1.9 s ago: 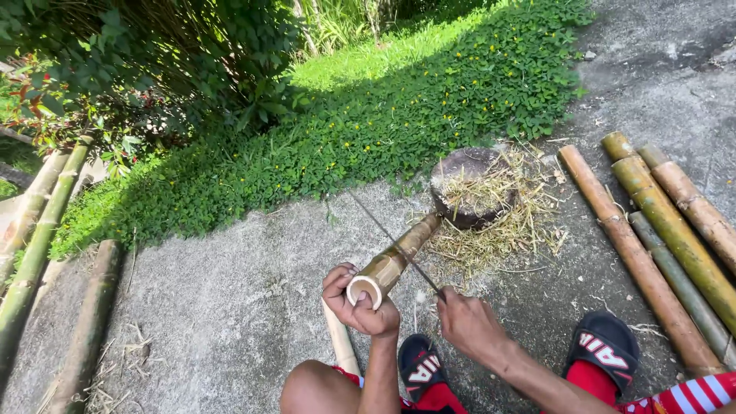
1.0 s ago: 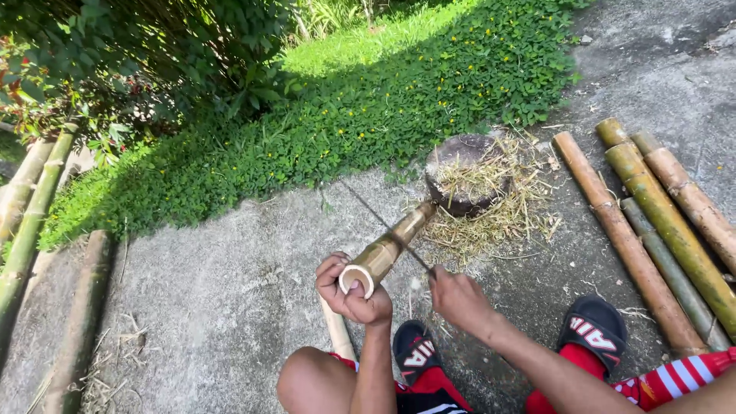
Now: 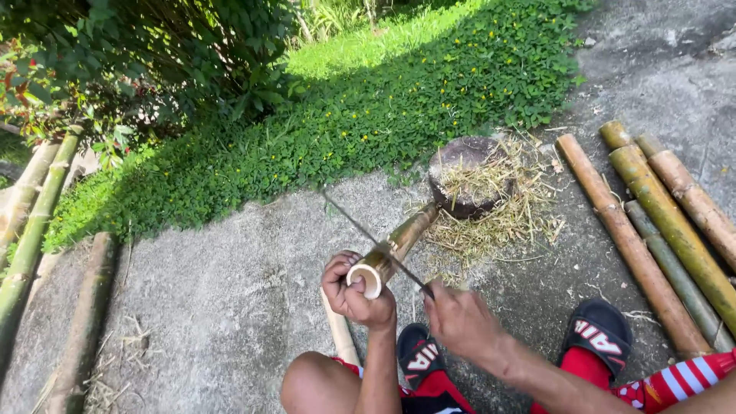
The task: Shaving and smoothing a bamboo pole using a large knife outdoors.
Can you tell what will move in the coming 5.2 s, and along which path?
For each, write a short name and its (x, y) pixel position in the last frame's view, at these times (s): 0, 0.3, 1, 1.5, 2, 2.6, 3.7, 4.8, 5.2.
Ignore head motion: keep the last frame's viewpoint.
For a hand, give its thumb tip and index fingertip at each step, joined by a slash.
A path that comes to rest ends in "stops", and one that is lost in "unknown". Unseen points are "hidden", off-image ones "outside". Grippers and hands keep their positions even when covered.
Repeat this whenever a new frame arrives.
machete with a long dark blade: (378, 244) (384, 244) (383, 238) (344, 248) (398, 233) (389, 236) (409, 233) (383, 245) (393, 235)
right hand: (427, 306)/(431, 297) (437, 299)/(441, 301) (427, 301)/(431, 298) (419, 316)/(423, 311) (442, 295)/(443, 297) (429, 288)/(433, 290) (445, 283)/(446, 284) (428, 298)/(430, 289) (441, 284)/(443, 285)

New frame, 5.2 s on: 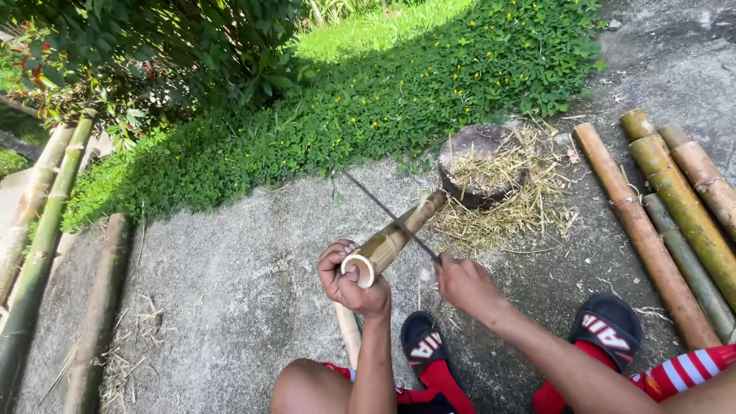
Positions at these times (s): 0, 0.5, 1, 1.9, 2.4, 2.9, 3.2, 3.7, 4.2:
machete with a long dark blade: (393, 217) (337, 235) (341, 234) (374, 220) (367, 225) (355, 230) (403, 216) (380, 222) (353, 237)
right hand: (442, 267)/(444, 268) (419, 292)/(426, 291) (423, 284)/(429, 279) (431, 286)/(429, 279) (420, 284)/(426, 280) (415, 287)/(422, 281) (442, 264)/(445, 267) (429, 279)/(433, 277) (419, 294)/(424, 287)

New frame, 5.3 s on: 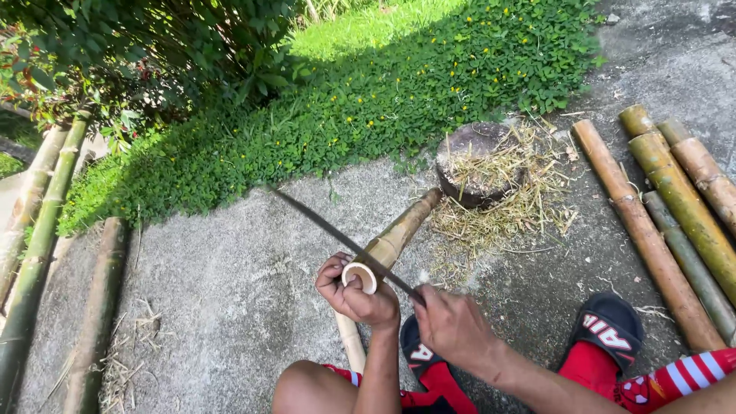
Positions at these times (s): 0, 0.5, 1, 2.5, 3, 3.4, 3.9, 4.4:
short partly shaved bamboo pole: (398, 233) (396, 233) (395, 235) (392, 230) (400, 227) (398, 224) (400, 230) (387, 209)
machete with a long dark blade: (350, 244) (391, 226) (387, 222) (374, 227) (340, 240) (365, 220) (343, 241) (401, 210)
left hand: (353, 278)/(340, 269) (354, 280)/(341, 265) (350, 279)/(337, 267) (347, 256)/(337, 251) (356, 263)/(350, 254) (353, 267)/(348, 258) (353, 271)/(347, 262) (347, 245)/(339, 240)
right hand: (419, 300)/(423, 293) (434, 279)/(438, 282) (428, 276)/(432, 278) (434, 289)/(435, 284) (418, 297)/(424, 290) (425, 282)/(432, 279) (427, 289)/(431, 283) (449, 278)/(451, 275)

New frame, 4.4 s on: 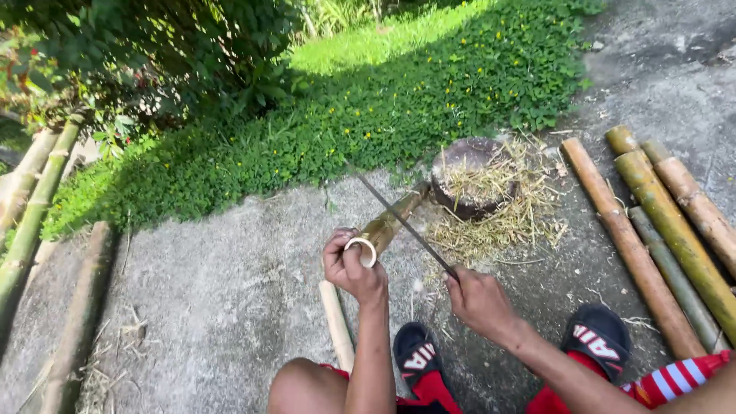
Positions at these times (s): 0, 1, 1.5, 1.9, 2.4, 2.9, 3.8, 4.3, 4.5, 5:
short partly shaved bamboo pole: (390, 219) (401, 234) (401, 233) (402, 232) (401, 226) (400, 230) (394, 228) stops
machete with a long dark blade: (403, 221) (364, 241) (387, 231) (362, 243) (341, 243) (370, 238) (388, 222) (360, 246) (377, 229) (382, 228)
left hand: (351, 253)/(343, 248) (361, 268)/(353, 263) (359, 274)/(352, 265) (359, 271)/(351, 264) (357, 268)/(350, 263) (358, 268)/(351, 265) (352, 269)/(344, 262) stops
right hand: (450, 287)/(451, 285) (426, 289)/(430, 284) (430, 273)/(435, 277) (422, 290)/(425, 289) (420, 294)/(424, 285) (422, 293)/(427, 292) (429, 272)/(432, 277) (416, 287)/(419, 281) (422, 273)/(426, 274) (424, 274)/(428, 274)

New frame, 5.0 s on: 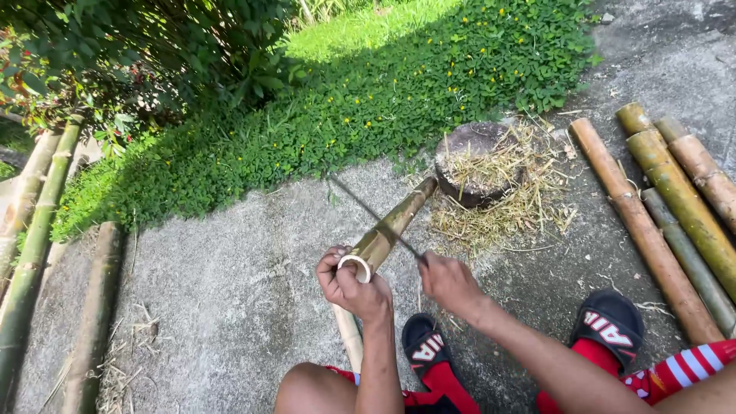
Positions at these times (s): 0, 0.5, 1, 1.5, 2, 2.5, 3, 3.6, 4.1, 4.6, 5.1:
machete with a long dark blade: (379, 220) (389, 213) (385, 219) (387, 216) (346, 241) (339, 236) (386, 222) (344, 238) (349, 234) (345, 237) (332, 241)
left hand: (347, 266)/(337, 261) (345, 267)/(335, 263) (346, 266)/(337, 263) (348, 254)/(342, 247) (361, 257)/(355, 256) (357, 260)/(351, 259) (353, 264)/(344, 261) (357, 261)/(347, 258) (355, 261)/(346, 258) (350, 263)/(342, 261) (349, 264)/(339, 264)
right hand: (423, 266)/(428, 266) (426, 261)/(428, 266) (425, 267)/(429, 266) (433, 277)/(434, 285) (421, 288)/(427, 284) (421, 289)/(425, 281) (434, 270)/(439, 271) (420, 282)/(422, 275) (422, 272)/(425, 273) (420, 285)/(422, 279) (411, 291)/(415, 282)

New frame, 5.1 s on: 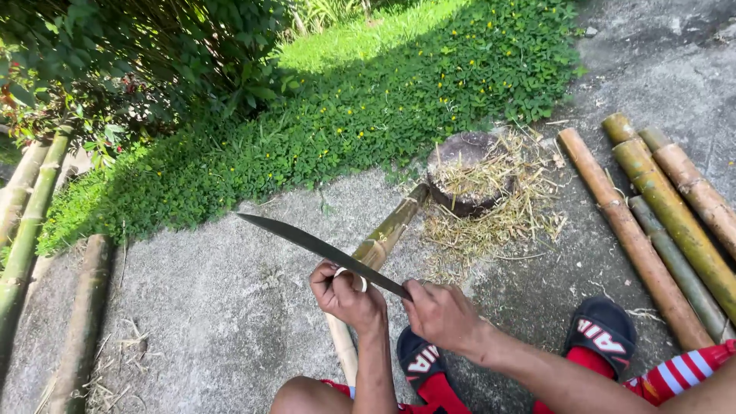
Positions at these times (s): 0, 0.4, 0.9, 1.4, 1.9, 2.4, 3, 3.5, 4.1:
machete with a long dark blade: (325, 251) (371, 229) (388, 217) (393, 224) (348, 223) (390, 223) (349, 222) (352, 236) (335, 247)
right hand: (407, 299)/(411, 289) (420, 275)/(425, 277) (427, 257)/(430, 265) (431, 264)/(433, 268) (414, 285)/(417, 278) (430, 270)/(431, 271) (416, 283)/(421, 279) (414, 279)/(417, 277) (414, 285)/(418, 283)

